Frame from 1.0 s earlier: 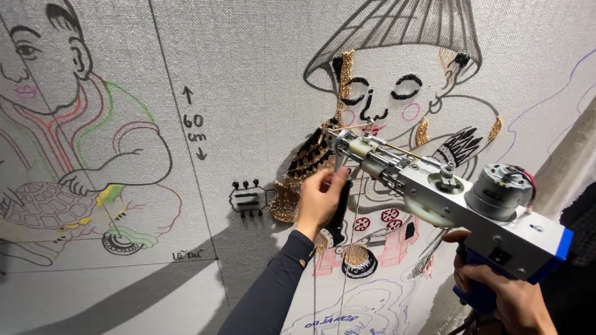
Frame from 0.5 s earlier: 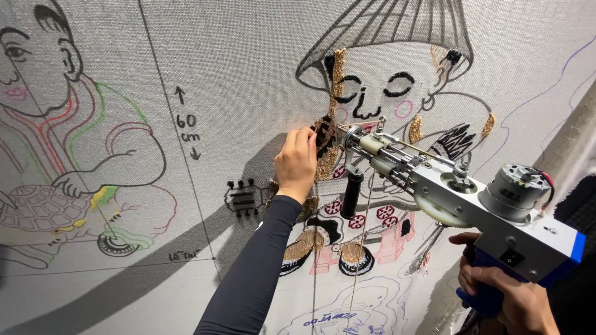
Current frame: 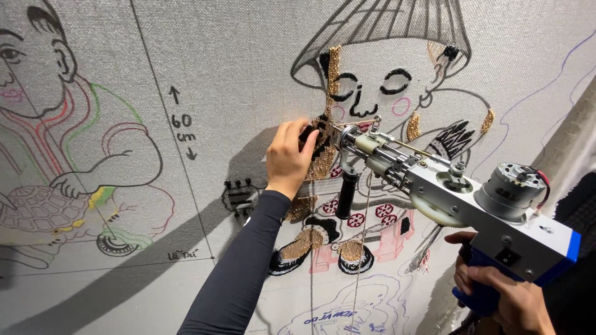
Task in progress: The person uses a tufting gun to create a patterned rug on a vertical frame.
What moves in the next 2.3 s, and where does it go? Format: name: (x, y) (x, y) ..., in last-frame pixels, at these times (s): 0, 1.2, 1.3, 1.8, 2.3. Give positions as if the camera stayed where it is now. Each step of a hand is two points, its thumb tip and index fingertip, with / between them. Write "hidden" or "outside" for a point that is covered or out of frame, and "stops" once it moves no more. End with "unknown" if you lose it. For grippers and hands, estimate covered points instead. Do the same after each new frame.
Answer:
silver and blue tufting gun: (466, 205) (454, 209) (450, 207) (435, 196) (433, 194)
left hand: (315, 131)/(306, 123) (311, 129)/(303, 118) (307, 122)/(302, 118) stops
right hand: (471, 272)/(457, 240) (462, 273)/(447, 243) (464, 271)/(444, 245) (440, 257)/(432, 247) (437, 254)/(421, 239)

